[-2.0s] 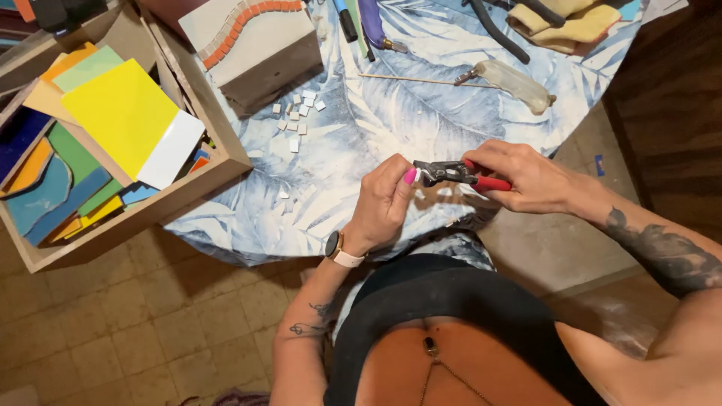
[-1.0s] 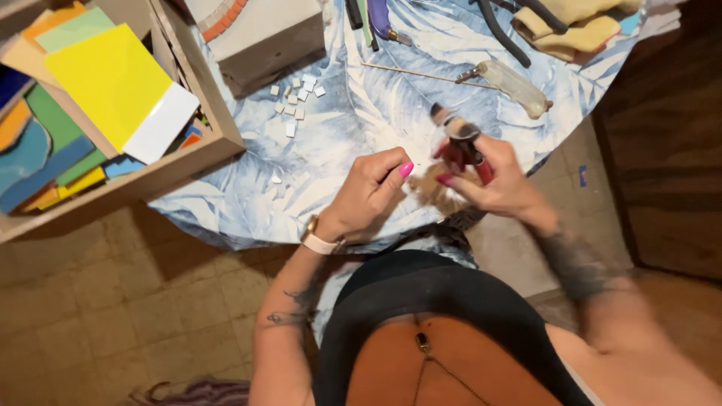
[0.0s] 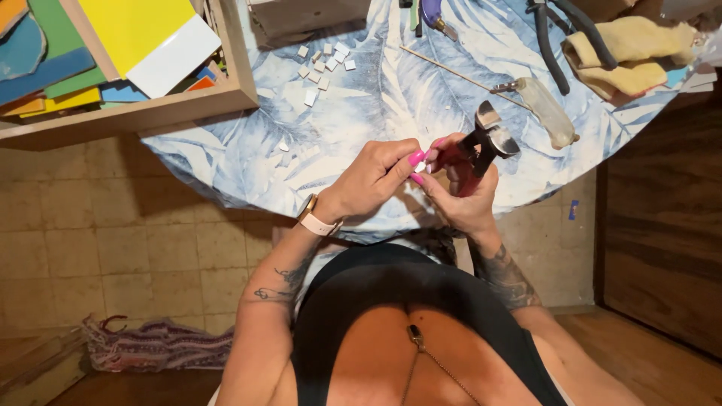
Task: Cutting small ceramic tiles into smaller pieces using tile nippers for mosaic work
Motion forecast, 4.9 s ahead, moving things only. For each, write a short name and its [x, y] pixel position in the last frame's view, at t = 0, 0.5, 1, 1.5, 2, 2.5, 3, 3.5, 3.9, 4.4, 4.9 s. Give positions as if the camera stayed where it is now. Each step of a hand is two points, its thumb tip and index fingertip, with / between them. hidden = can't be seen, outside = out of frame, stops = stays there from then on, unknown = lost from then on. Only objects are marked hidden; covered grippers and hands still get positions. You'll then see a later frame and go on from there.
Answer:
red-handled tile nippers: [482, 152] [497, 153] [492, 153] [478, 171] [464, 165] [491, 108] [475, 99] [470, 99] [468, 95] [467, 93] [474, 94]
small rounded white tile piece: [420, 166] [423, 171] [422, 173] [421, 174] [362, 168] [307, 163] [255, 158] [252, 148] [252, 144] [249, 139] hidden
left hand: [419, 152]/[415, 178] [405, 157]/[411, 186] [411, 163]/[413, 185] [410, 157]/[409, 189] [402, 175]/[402, 181] [270, 165]/[269, 170] [270, 176]/[252, 163] [261, 163]/[248, 154] [265, 158]/[245, 148] [261, 151]/[244, 145] [269, 154]/[250, 145]
right hand: [414, 173]/[439, 147] [417, 176]/[441, 151] [418, 179]/[441, 152] [419, 180]/[442, 158] [408, 186]/[428, 156] [463, 156]/[459, 128] [456, 134]/[451, 113] [454, 133]/[449, 112] [453, 133]/[447, 111] [451, 133]/[445, 110] [457, 132]/[453, 111]

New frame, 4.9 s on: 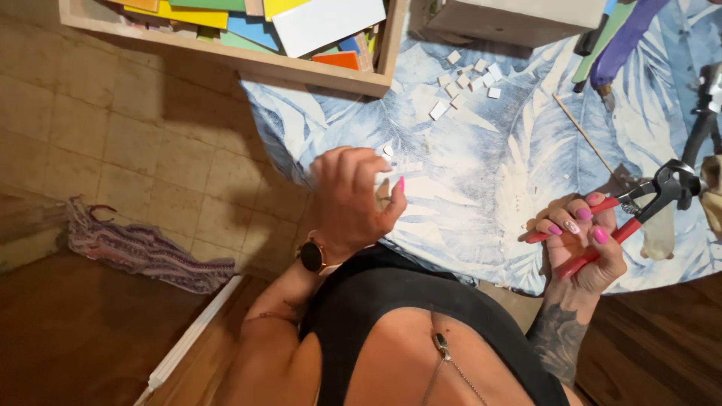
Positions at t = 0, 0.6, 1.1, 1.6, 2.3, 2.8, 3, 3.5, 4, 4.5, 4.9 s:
red-handled tile nippers: [634, 205] [660, 236] [689, 253] [692, 249] [687, 252] [665, 247] [639, 229] [607, 228] [595, 221] [596, 226] [600, 219]
small white tile piece: [494, 92] [494, 92] hidden hidden hidden hidden [566, 203] [575, 200] [591, 212] [595, 201] [599, 194]
left hand: [396, 181]/[384, 167] [444, 125]/[471, 120] [506, 100]/[513, 103] [497, 96]/[509, 103] [490, 89]/[515, 95] [570, 184]/[573, 177] [577, 228]/[588, 225] [590, 235]/[602, 212] [603, 240]/[609, 229] [606, 226]/[609, 217] [613, 217]/[616, 206]
right hand: [592, 232]/[596, 206] [614, 257]/[615, 226] [626, 265]/[635, 232] [633, 250]/[639, 231] [627, 253]/[638, 236] [616, 252]/[622, 237] [601, 240]/[598, 231] [606, 254]/[605, 227] [595, 248]/[605, 215] [593, 257]/[607, 215] [601, 250]/[611, 212]

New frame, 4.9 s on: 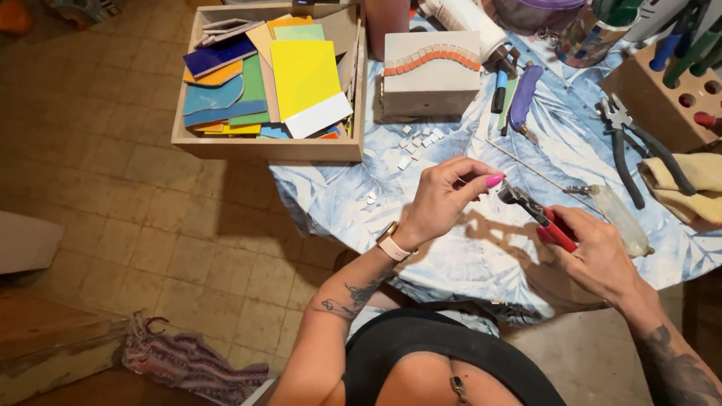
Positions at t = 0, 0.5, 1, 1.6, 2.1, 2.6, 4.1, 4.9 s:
red-handled tile nippers: [540, 215] [535, 206] [527, 205] [538, 217] [548, 240] [547, 249] [551, 253] [547, 258]
small white tile piece: [502, 179] [494, 167] [489, 173] [495, 189] [514, 213] [514, 221] [517, 227] [506, 237]
left hand: [496, 180]/[500, 176] [489, 163]/[492, 164] [486, 165]/[487, 167] [489, 175]/[483, 183] [510, 205]/[496, 218] [510, 216]/[502, 229] [515, 219]/[501, 232] [502, 225]/[510, 235]
right hand: [549, 239]/[550, 210] [540, 228]/[543, 202] [534, 228]/[536, 197] [553, 239]/[547, 215] [558, 262]/[561, 259] [561, 275]/[558, 256] [565, 280]/[560, 262] [565, 282]/[555, 243]

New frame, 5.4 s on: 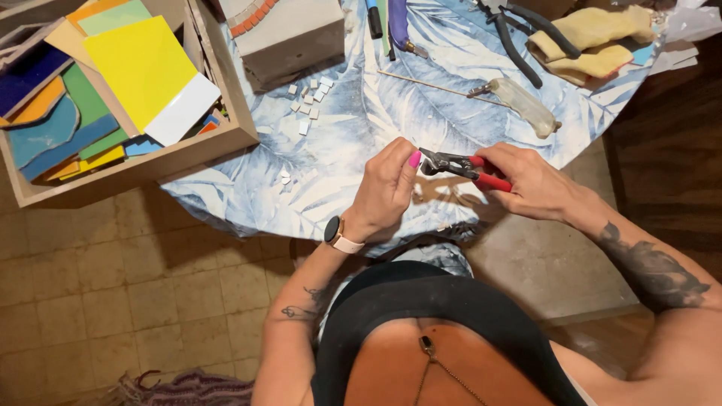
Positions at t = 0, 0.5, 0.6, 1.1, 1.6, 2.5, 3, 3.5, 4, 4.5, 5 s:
small white tile piece: [422, 160] [421, 161] [422, 162] [429, 166] [426, 172] [430, 178] [424, 175] stops
left hand: [415, 157]/[414, 171] [415, 158]/[417, 171] [418, 158]/[419, 172] [422, 163]/[420, 177] [419, 165]/[422, 172] [424, 171]/[427, 178] [421, 165]/[420, 176] [419, 160]/[419, 174] [417, 160]/[418, 174] [418, 161]/[420, 176] [421, 166]/[417, 180]

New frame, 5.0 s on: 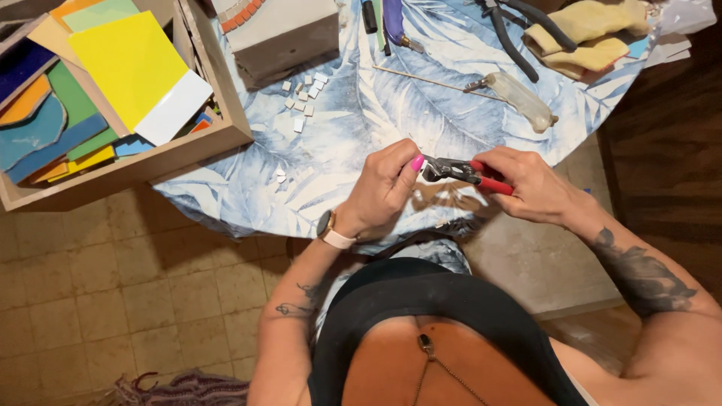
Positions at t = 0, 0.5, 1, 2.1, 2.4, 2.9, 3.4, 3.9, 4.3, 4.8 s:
left hand: [419, 162]/[416, 177] [416, 161]/[414, 171] [417, 161]/[418, 170] [425, 165]/[423, 176] [414, 164]/[416, 177] [418, 159]/[418, 174] [420, 161]/[421, 176] [423, 159]/[419, 172] [420, 158]/[417, 174] [413, 154]/[423, 158]
right hand: [490, 192]/[471, 164] [487, 192]/[469, 159] [491, 191]/[472, 161] [491, 198]/[472, 171] [489, 195]/[471, 169] [486, 198]/[469, 165] [487, 196]/[475, 180] [485, 191]/[469, 161] [486, 192]/[473, 174] [484, 187]/[466, 156]

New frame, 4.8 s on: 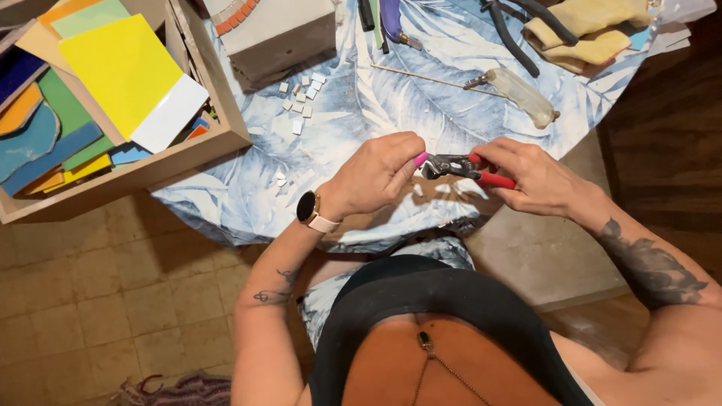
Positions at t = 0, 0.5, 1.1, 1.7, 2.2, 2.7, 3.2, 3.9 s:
left hand: [417, 156]/[427, 160] [412, 159]/[414, 168] [413, 159]/[414, 173] [414, 161]/[415, 174] [413, 162]/[410, 174] [413, 164]/[410, 174] [414, 165]/[414, 176] [412, 164]/[416, 177]
right hand: [488, 187]/[470, 155] [489, 187]/[467, 158] [486, 187]/[468, 159] [479, 181]/[479, 176] [484, 188]/[467, 155] stops

